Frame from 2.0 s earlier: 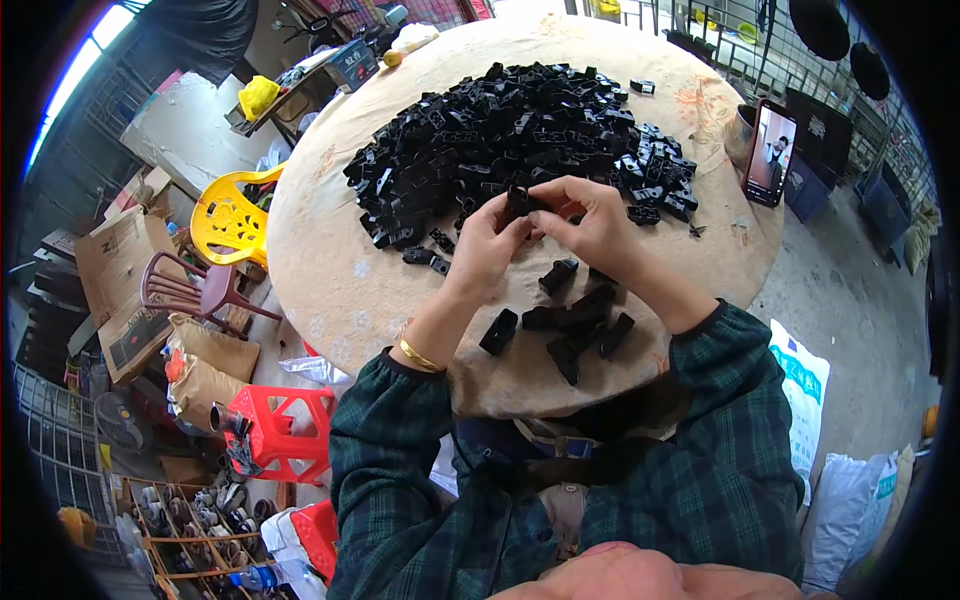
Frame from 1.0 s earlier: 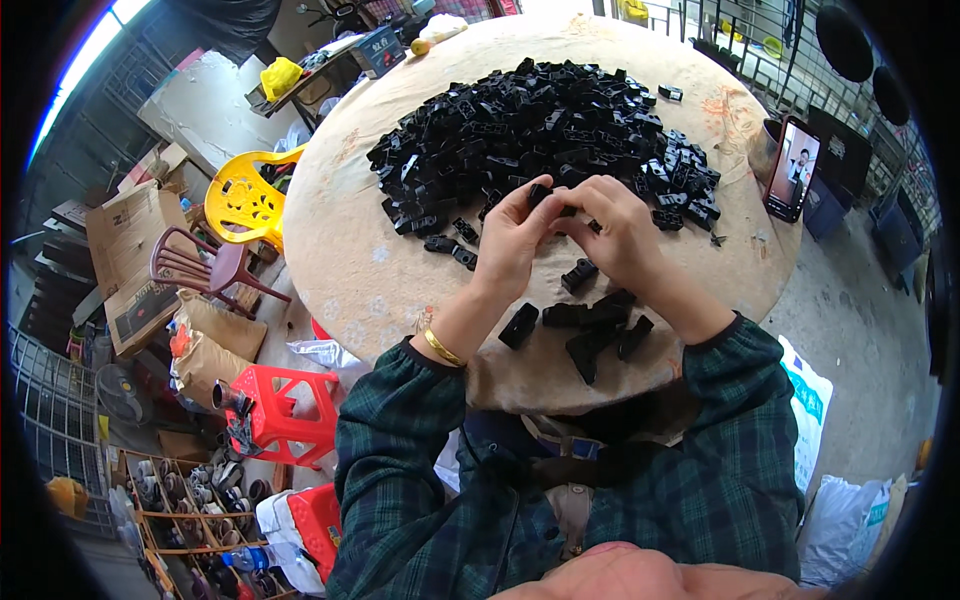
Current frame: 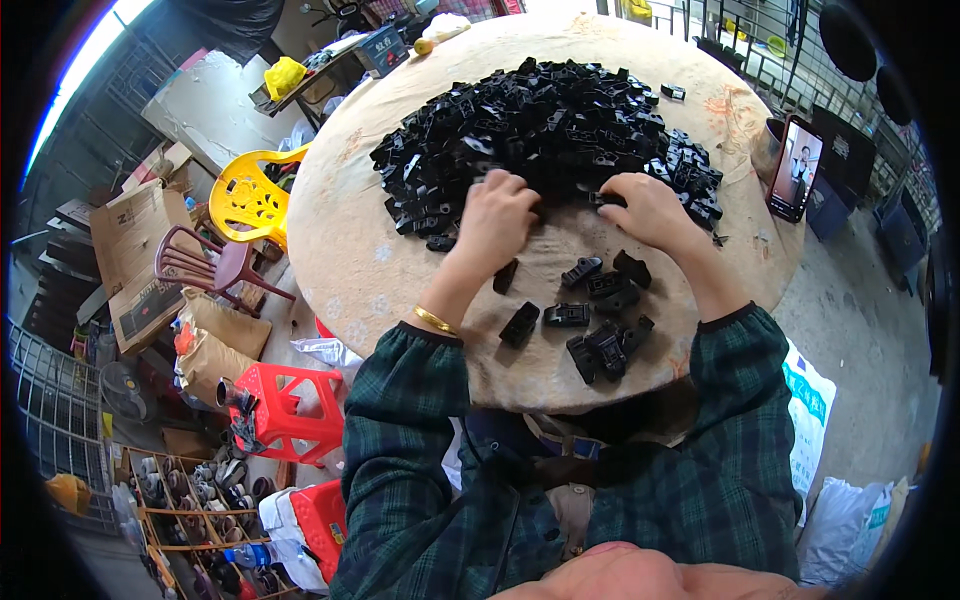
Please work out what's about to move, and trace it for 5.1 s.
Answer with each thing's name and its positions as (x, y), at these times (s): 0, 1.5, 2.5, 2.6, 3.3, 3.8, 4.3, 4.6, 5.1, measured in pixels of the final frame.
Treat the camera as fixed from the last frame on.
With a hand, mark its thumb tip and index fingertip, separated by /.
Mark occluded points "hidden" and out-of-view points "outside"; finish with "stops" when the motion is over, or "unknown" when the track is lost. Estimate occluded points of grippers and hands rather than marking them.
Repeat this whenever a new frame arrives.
black plastic clip part: hidden (553, 212) (551, 208) (555, 203) (536, 194) hidden hidden hidden hidden
black plastic clip part: hidden hidden hidden hidden hidden hidden hidden (650, 149) (615, 155)
left hand: (529, 219)/(533, 200) (545, 181)/(568, 198) (563, 208)/(568, 196) (561, 203)/(568, 190) (545, 194)/(553, 180) (604, 308)/(617, 281) (599, 198)/(604, 183) (588, 185)/(577, 174) (578, 163)/(579, 155)
right hand: (605, 212)/(605, 195) (573, 220)/(563, 193) (574, 219)/(570, 194) (574, 216)/(573, 192) (582, 207)/(581, 182) (597, 255)/(592, 240) (635, 199)/(637, 184) (641, 157)/(649, 139) (610, 160)/(611, 148)

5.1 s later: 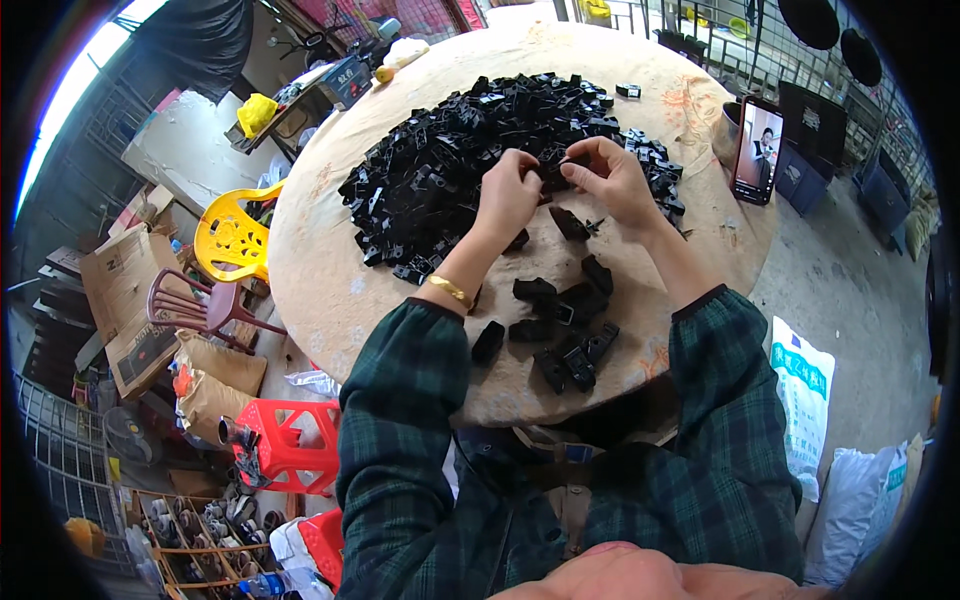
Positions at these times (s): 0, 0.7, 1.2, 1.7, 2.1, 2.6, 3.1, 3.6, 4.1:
black plastic clip part: (533, 174) (512, 197) (515, 235) (525, 231) (526, 229) (541, 246) (580, 267) hidden hidden
black plastic clip part: (567, 165) (538, 182) hidden hidden hidden hidden hidden hidden hidden
left hand: (535, 177)/(534, 169) (504, 195)/(514, 188) (505, 213)/(525, 226) (511, 209)/(531, 221) (520, 223)/(534, 216) (545, 260)/(558, 236) (579, 273)/(587, 253) (516, 204)/(534, 198) (522, 216)/(518, 196)
right hand: (562, 171)/(563, 158) (542, 203)/(531, 175) (533, 239)/(509, 223) (535, 238)/(508, 205) (533, 236)/(506, 202) (597, 144)/(589, 122) (604, 144)/(611, 133) (538, 196)/(530, 170) (536, 205)/(524, 177)

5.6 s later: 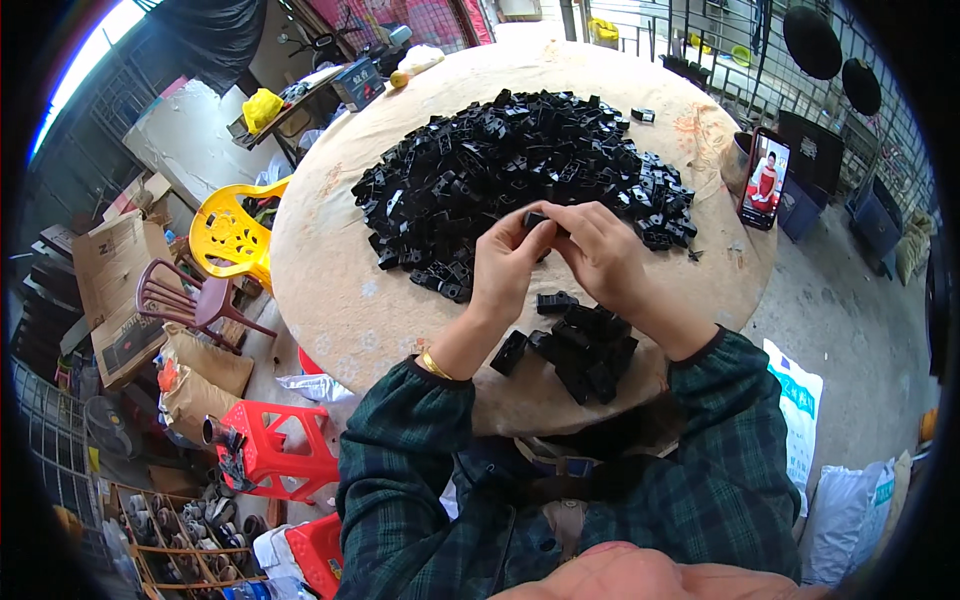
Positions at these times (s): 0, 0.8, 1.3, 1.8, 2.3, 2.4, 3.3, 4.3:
black plastic clip part: hidden hidden (538, 238) (523, 213) (537, 215) (539, 216) (532, 201) hidden
left hand: (549, 224)/(547, 204) (590, 289)/(598, 266) (534, 253)/(534, 238) (524, 215)/(516, 201) (526, 211)/(534, 202) (529, 211)/(534, 204) (524, 211)/(521, 190) (574, 284)/(573, 270)
right hand: (557, 238)/(546, 207) (607, 151)/(612, 151) (573, 148)/(568, 133) (604, 128)/(599, 117) (603, 161)/(597, 153) (603, 160)/(600, 153) (542, 219)/(538, 181) (652, 155)/(651, 147)

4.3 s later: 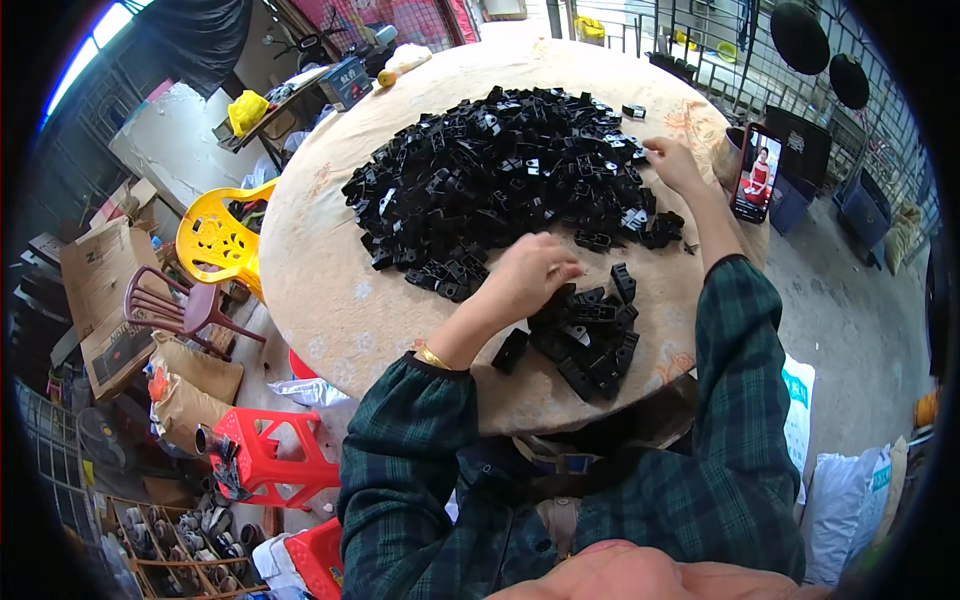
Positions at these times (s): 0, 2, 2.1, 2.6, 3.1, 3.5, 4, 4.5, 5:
black plastic clip part: hidden (465, 205) (459, 200) (446, 197) hidden hidden hidden (512, 220) (505, 210)
left hand: (570, 280)/(569, 266) (467, 212)/(464, 187) (465, 207)/(458, 180) (457, 208)/(444, 185) (496, 239)/(490, 203) (498, 231)/(492, 212) (492, 225)/(485, 208) (514, 229)/(504, 207) (511, 217)/(508, 200)
right hand: (642, 151)/(641, 143) (575, 204)/(574, 188) (589, 191)/(590, 178) (651, 254)/(660, 193) (558, 168)/(572, 140) (485, 175)/(495, 120) (557, 153)/(555, 149) (582, 156)/(568, 149) (542, 162)/(548, 154)

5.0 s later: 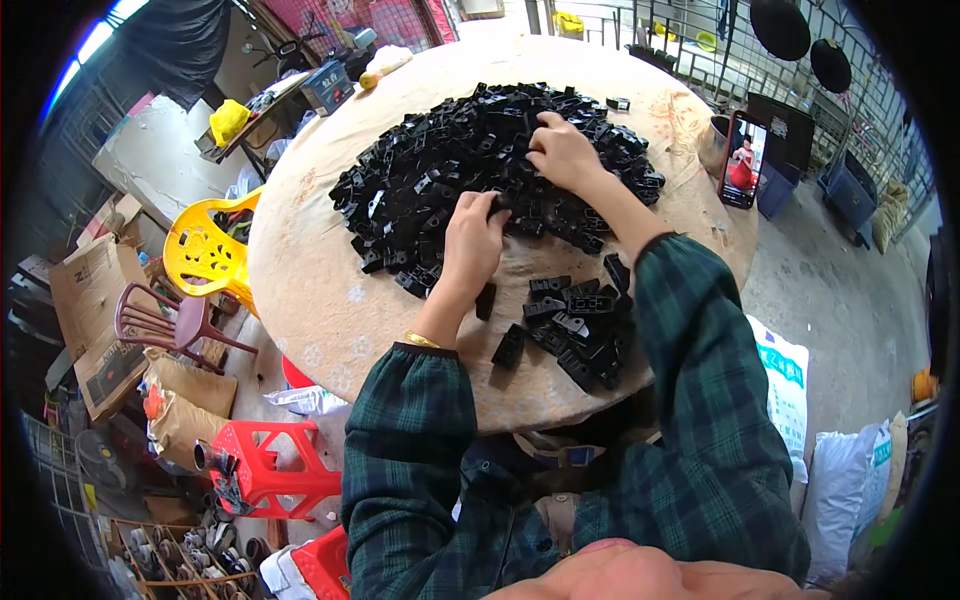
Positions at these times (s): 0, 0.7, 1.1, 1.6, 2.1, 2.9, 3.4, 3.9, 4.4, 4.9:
black plastic clip part: (498, 206) (520, 225) (523, 236) (525, 238) (514, 232) (507, 237) (545, 246) (584, 256) (582, 259) (579, 263)
black plastic clip part: hidden (544, 220) (545, 236) (543, 233) (547, 219) (573, 219) hidden hidden hidden hidden
left hand: (504, 212)/(500, 196) (518, 201)/(533, 204) (526, 208)/(531, 218) (536, 217)/(538, 222) (546, 242)/(537, 220) (505, 215)/(507, 201) (492, 199)/(487, 184) (571, 271)/(589, 246) (578, 289)/(586, 270) (574, 275)/(584, 250)
right hand: (532, 156)/(538, 148) (559, 214)/(540, 208) (552, 230)/(540, 224) (551, 222)/(543, 211) (552, 233)/(543, 217) (570, 230)/(570, 214) (584, 174)/(578, 158) (531, 138)/(532, 124) (512, 127)/(504, 99) (559, 122)/(563, 113)

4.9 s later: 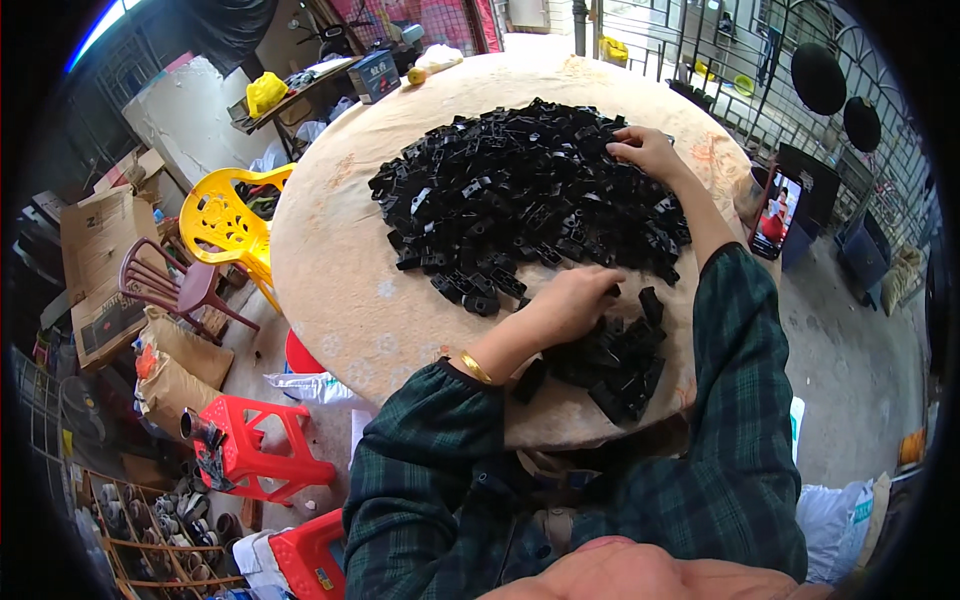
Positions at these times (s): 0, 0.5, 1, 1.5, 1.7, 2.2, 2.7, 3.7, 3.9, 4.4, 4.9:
black plastic clip part: (612, 291) (596, 268) (600, 285) (564, 242) (555, 231) (580, 231) (580, 237) hidden hidden hidden hidden
black plastic clip part: hidden hidden hidden (582, 150) (602, 197) (592, 224) (586, 234) hidden hidden hidden hidden
bunch of black plastic clips: (612, 357) (612, 357) (612, 357) (612, 357) (612, 357) (612, 357) (612, 357) (597, 362) (593, 369) (648, 417) (678, 440)
left hand: (606, 302)/(619, 279) (589, 283)/(601, 254) (594, 295)/(603, 273) (571, 251)/(572, 229) (564, 229)/(566, 217) (579, 242)/(581, 229) (585, 253)/(578, 226) (566, 369)/(565, 313) (570, 428)/(564, 339) (627, 457)/(654, 399) (625, 478)/(665, 467)
right hand: (606, 150)/(610, 142) (622, 157)/(627, 155) (573, 157)/(575, 150) (586, 151)/(580, 140) (613, 198)/(594, 191) (599, 227)/(584, 219) (605, 239)/(593, 223) (612, 393)/(607, 318) (604, 403)/(603, 342) (651, 445)/(661, 399) (674, 468)/(678, 452)

